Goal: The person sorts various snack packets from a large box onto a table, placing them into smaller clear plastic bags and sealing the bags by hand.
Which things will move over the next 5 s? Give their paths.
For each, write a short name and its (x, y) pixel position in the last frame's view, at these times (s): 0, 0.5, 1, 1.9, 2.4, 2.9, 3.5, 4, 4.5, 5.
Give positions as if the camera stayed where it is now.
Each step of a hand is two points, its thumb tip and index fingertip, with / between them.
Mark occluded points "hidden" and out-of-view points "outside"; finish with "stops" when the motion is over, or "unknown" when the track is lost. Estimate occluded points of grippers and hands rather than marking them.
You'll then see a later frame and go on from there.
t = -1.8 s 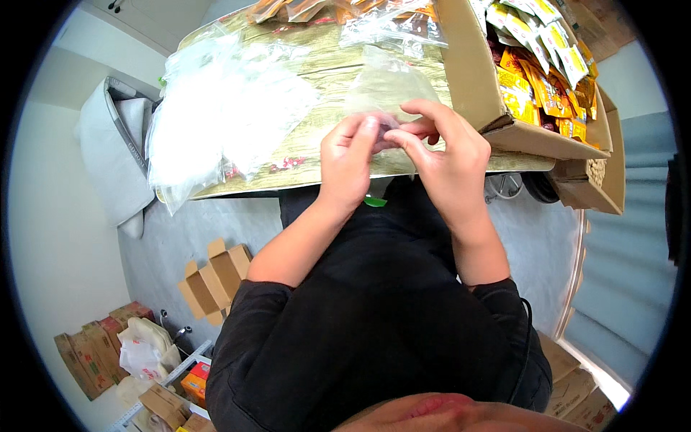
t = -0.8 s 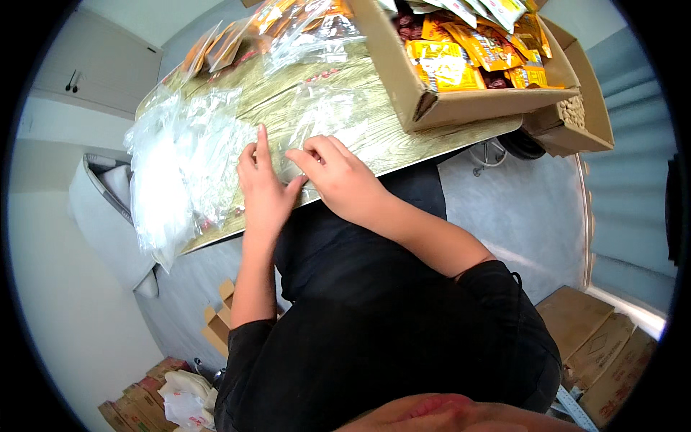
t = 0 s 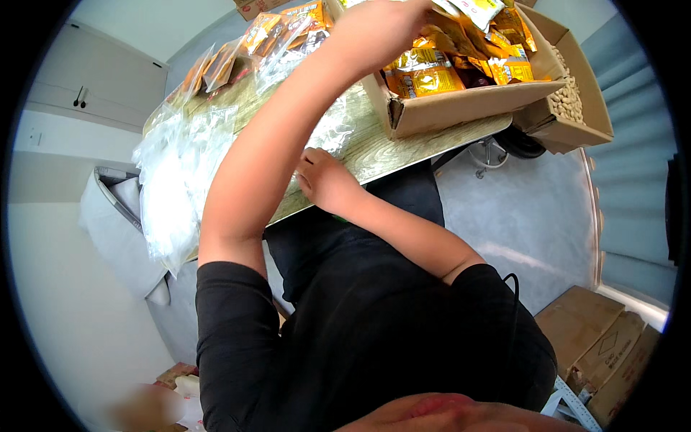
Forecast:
clear zip bag: (333, 127) (308, 129) (315, 125) (308, 123) (313, 120) (308, 123) (294, 139) (289, 143) (302, 135) (299, 139)
orange snack packet: (432, 41) (240, 156) (226, 161) (277, 204) (282, 184) (283, 187) (285, 190) (302, 144) (325, 120) (312, 128)
orange snack packet: hidden (232, 184) (194, 202) (194, 202) (194, 202) (194, 202) (194, 202) (194, 202) (194, 202) (215, 190)
left hand: (410, 25)/(413, 16) (218, 166)/(215, 170) (207, 164)/(190, 156) (265, 192)/(265, 174) (264, 175)/(260, 160) (263, 178)/(264, 172) (276, 193)/(287, 178) (278, 162)/(297, 151) (306, 141)/(316, 135) (220, 186)/(201, 182)
right hand: (303, 178)/(295, 170) (306, 176)/(299, 167) (314, 162)/(309, 152) (306, 167)/(297, 151) (304, 168)/(295, 153) (293, 166)/(295, 159) (283, 184)/(272, 173) (287, 198)/(274, 190) (297, 173)/(282, 162) (292, 178)/(278, 163)

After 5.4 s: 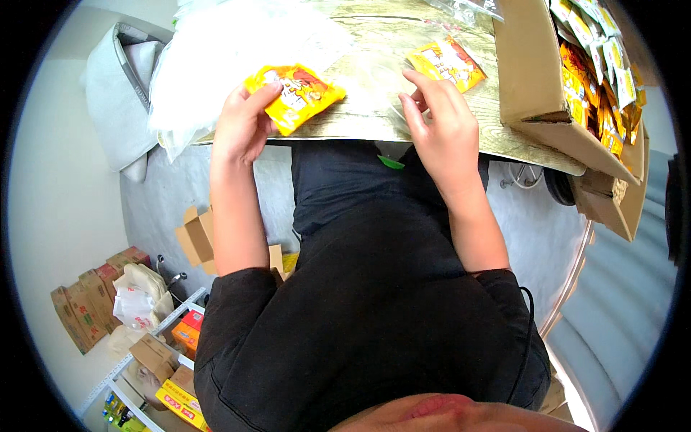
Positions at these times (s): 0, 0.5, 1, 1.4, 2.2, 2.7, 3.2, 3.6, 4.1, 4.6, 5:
clear zip bag: (437, 70) (438, 66) (435, 74) (456, 65) (431, 60) (428, 85) (415, 67) (413, 64) (414, 56) stops
orange snack packet: (447, 65) (447, 64) (461, 67) (491, 74) (451, 52) (447, 50) stops
orange snack packet: (295, 96) (361, 124) (429, 80) (466, 62) (496, 70) (482, 92) (453, 64) (418, 59) (397, 52) (404, 48) (408, 48)
orange snack packet: (574, 99) (574, 99) (574, 99) (574, 99) (574, 99) (567, 98) (366, 14) (304, 60) (313, 111) (334, 95) (338, 99)
left hand: (281, 84)/(286, 75) (340, 109)/(353, 90) (373, 87)/(399, 81) (438, 41)/(457, 50) (416, 69)/(444, 80) (561, 78)/(565, 66) (350, 5)/outside (286, 59)/(281, 39) (294, 112)/(308, 93) (326, 116)/(331, 85) (329, 123)/(333, 83)
right hand: (405, 101)/(407, 77) (403, 99)/(399, 76) (393, 119)/(386, 94) (408, 109)/(404, 85) (378, 120)/(373, 96) (373, 133)/(364, 110) (375, 126)/(365, 105) (376, 113)/(371, 97) (379, 94)/(389, 93) (371, 96)/(381, 94) (373, 98)/(380, 87)

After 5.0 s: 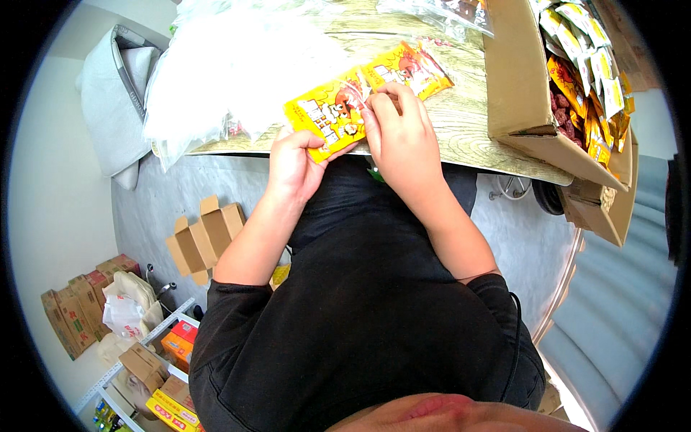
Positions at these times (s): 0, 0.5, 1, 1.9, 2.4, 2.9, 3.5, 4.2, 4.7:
clear zip bag: (402, 76) (397, 78) (400, 77) (415, 71) (437, 72) (434, 69) (432, 72) (434, 71) (428, 67)
orange snack packet: (434, 67) (436, 67) (445, 69) (461, 72) (474, 73) (466, 72) (470, 72) (476, 71) (472, 63)
orange snack packet: (399, 71) (403, 70) (423, 68) hidden hidden hidden hidden hidden hidden
orange snack packet: (330, 114) (343, 107) (381, 78) (429, 67) (440, 67) (437, 67) (431, 73) (437, 67) (448, 61)
orange snack packet: hidden hidden hidden hidden hidden hidden (626, 103) (320, 129) (395, 78)
left hand: (321, 139)/(325, 98) (324, 103)/(355, 88) (366, 95)/(377, 96) (366, 88)/(387, 73) (373, 91)/(387, 87) (436, 12)/(446, 20) (630, 74)/(634, 80) (304, 127)/(306, 110) (368, 77)/(388, 72)
right hand: (364, 114)/(371, 104) (363, 119)/(365, 106) (361, 119)/(367, 103) (368, 116)/(372, 98) (384, 102)/(390, 87) (373, 105)/(383, 92) (367, 116)/(367, 101) (385, 102)/(395, 105) (389, 108)/(394, 104)

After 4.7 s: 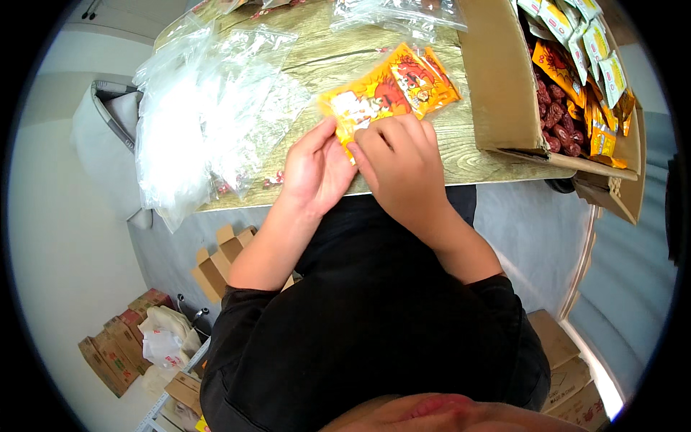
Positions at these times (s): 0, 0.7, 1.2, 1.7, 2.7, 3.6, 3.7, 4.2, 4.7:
clear zip bag: (394, 92) (395, 118) (376, 130) (354, 137) (360, 146) (354, 146) (357, 144) (365, 140) (365, 146)
orange snack packet: (363, 108) (391, 151) (376, 153) (355, 153) (361, 158) (353, 163) (357, 159) (365, 157) (363, 157)
left hand: (333, 116)/(355, 101) (309, 92)/(351, 85) (298, 98)/(297, 65) (289, 111)/(284, 102) (323, 123)/(320, 115) (312, 118)/(296, 111) (288, 119)/(271, 108) (285, 127)/(281, 114) (299, 136)/(291, 131)
right hand: (360, 148)/(364, 145) (438, 70)/(463, 53) (458, 112)/(461, 80) (434, 114)/(437, 85) (408, 119)/(415, 107) (417, 112)/(429, 101) (425, 109)/(435, 96) (449, 114)/(456, 102) (445, 127)/(455, 115)

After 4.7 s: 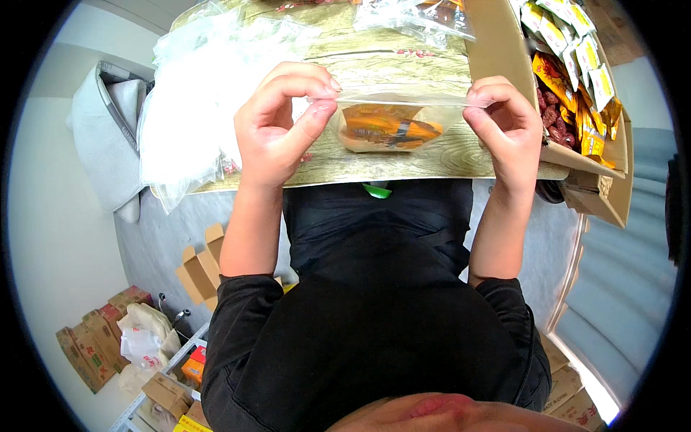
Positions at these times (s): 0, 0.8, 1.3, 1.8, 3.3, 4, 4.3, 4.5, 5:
clear zip bag: (393, 121) (395, 123) (395, 125) (400, 124) (410, 125) (403, 121) (370, 66) (333, 31) (341, 14)
orange snack packet: (390, 131) (398, 130) (401, 133) (407, 135) (418, 141) (404, 136) (375, 81) (333, 42) (337, 18)
left hand: (332, 105)/(327, 98) (354, 104)/(352, 96) (358, 107)/(359, 97) (363, 98)/(373, 91) (419, 105)/(427, 101) (391, 107)/(377, 93) (347, 16)/(324, 39) outside (308, 103)/(297, 96)
right hand: (460, 113)/(470, 102) (457, 121)/(467, 107) (456, 115)/(463, 109) (451, 108)/(457, 100) (450, 111)/(455, 90) (456, 102)/(470, 74) (450, 56)/(474, 21) (432, 77)/(450, 43) (409, 101)/(408, 74)

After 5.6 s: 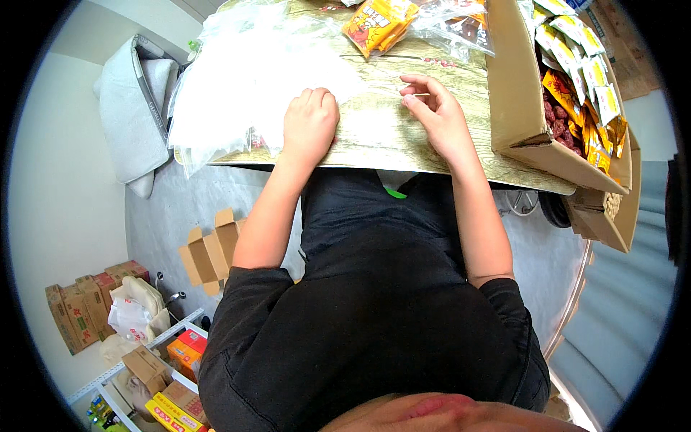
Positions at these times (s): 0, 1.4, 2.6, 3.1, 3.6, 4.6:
clear zip bag: (362, 92) (417, 46) (438, 87) (446, 120) (437, 114) (428, 106)
left hand: (331, 110)/(330, 106) (429, 132)/(434, 99) (438, 111)/(437, 112) (566, 130)/(589, 123) (570, 119)/(570, 116) (581, 128)/(586, 125)
right hand: (404, 99)/(401, 81) (447, 102)/(461, 76) (404, 133)/(402, 124) (403, 135)/(399, 118) (396, 135)/(396, 120) (396, 135)/(395, 122)

